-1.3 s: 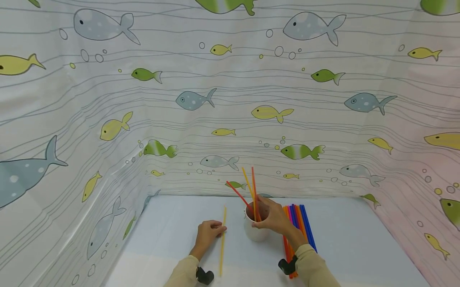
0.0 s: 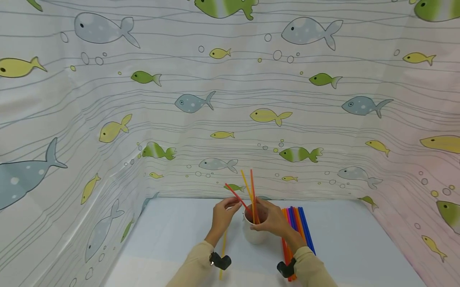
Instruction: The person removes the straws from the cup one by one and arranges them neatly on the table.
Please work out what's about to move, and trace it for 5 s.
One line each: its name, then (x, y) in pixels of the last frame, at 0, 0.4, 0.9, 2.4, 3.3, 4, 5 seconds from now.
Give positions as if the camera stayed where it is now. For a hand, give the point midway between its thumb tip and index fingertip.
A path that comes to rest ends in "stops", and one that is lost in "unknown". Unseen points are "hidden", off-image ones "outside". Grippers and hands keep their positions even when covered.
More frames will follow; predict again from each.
red straw: (242, 203) (242, 203) (244, 205) (215, 219) (216, 241) (217, 240) (227, 249)
left hand: (236, 202) (237, 202) (238, 202) (209, 204) (211, 227) stops

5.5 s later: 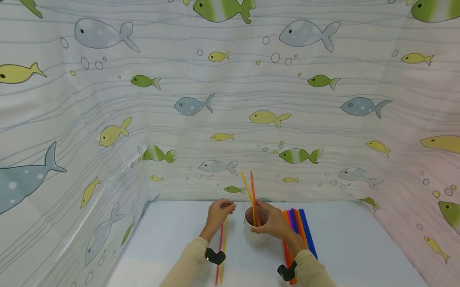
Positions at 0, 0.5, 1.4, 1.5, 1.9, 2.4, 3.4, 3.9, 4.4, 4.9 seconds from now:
yellow straw: (250, 199) (250, 199) (251, 198) (250, 196) (244, 187) (230, 175) (214, 221) (214, 236) (214, 242) (214, 242)
left hand: (230, 205) (244, 197) (246, 195) (246, 193) (238, 179) (223, 166) (210, 211) (210, 224) (211, 230) (211, 230)

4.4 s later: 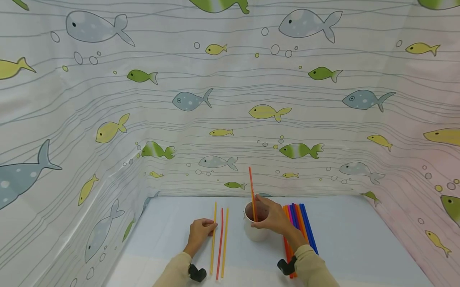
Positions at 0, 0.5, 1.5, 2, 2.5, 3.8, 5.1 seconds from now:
yellow straw: (213, 238) (213, 239) (216, 252) stops
yellow straw: (253, 199) (253, 199) (253, 199) (253, 199) (254, 198) (247, 187) (217, 198)
left hand: (211, 225) (211, 226) (228, 201) (244, 194) (249, 193) (241, 177) (213, 185)

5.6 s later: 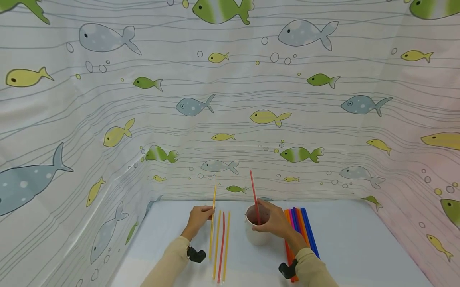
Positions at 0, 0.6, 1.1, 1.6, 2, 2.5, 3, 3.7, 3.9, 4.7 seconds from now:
yellow straw: (213, 222) (212, 235) (211, 240) (210, 241) stops
red straw: (255, 200) (255, 200) (255, 200) (255, 200) (255, 200) (255, 200) (255, 200) (256, 200) (255, 199) (237, 181)
left hand: (210, 210) (209, 222) (210, 227) (209, 229) (208, 228) (226, 202) (247, 197) (252, 197) (250, 196) (231, 175)

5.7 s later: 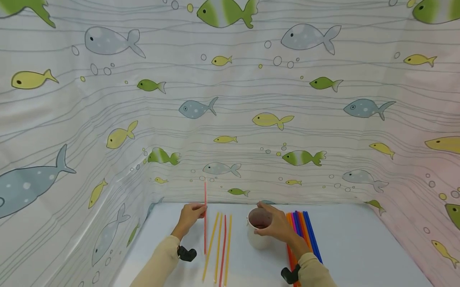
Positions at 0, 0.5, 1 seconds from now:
red straw: (206, 218) (202, 236) (201, 241)
left hand: (202, 208) (201, 225) (200, 231)

